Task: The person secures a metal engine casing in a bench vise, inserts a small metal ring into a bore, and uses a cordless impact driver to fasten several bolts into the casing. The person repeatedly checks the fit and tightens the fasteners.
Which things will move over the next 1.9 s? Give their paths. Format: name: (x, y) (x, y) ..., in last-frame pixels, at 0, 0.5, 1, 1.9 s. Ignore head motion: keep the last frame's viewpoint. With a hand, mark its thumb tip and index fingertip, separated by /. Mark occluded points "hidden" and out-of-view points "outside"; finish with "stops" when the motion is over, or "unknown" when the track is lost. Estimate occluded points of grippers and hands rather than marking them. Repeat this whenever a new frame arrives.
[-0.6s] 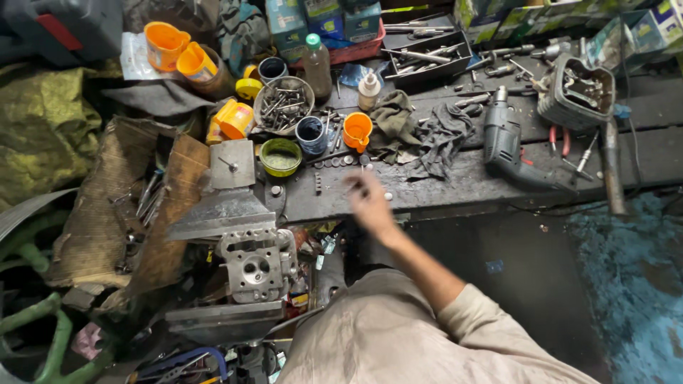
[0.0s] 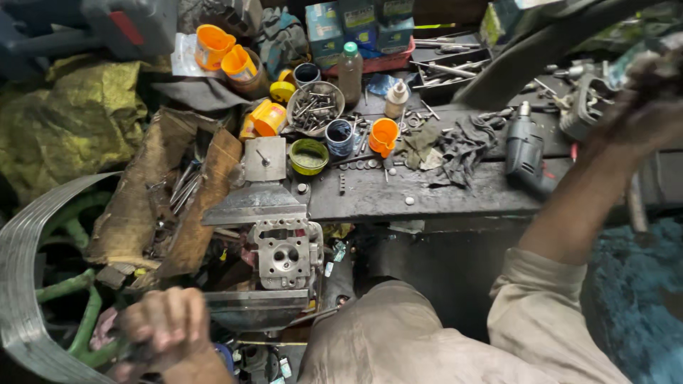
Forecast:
olive-green cloth rag: (555, 45) (633, 214) (482, 225) (611, 190)
metal engine valves: (132, 350) (296, 342) (383, 314) (565, 258)
left hand: (120, 374)/(144, 339) (276, 356)/(299, 325) (387, 325)/(384, 302) (580, 261)/(560, 251)
right hand: (670, 63)/(633, 55) (650, 213)/(627, 185) (486, 210)/(475, 210) (593, 178)/(573, 174)

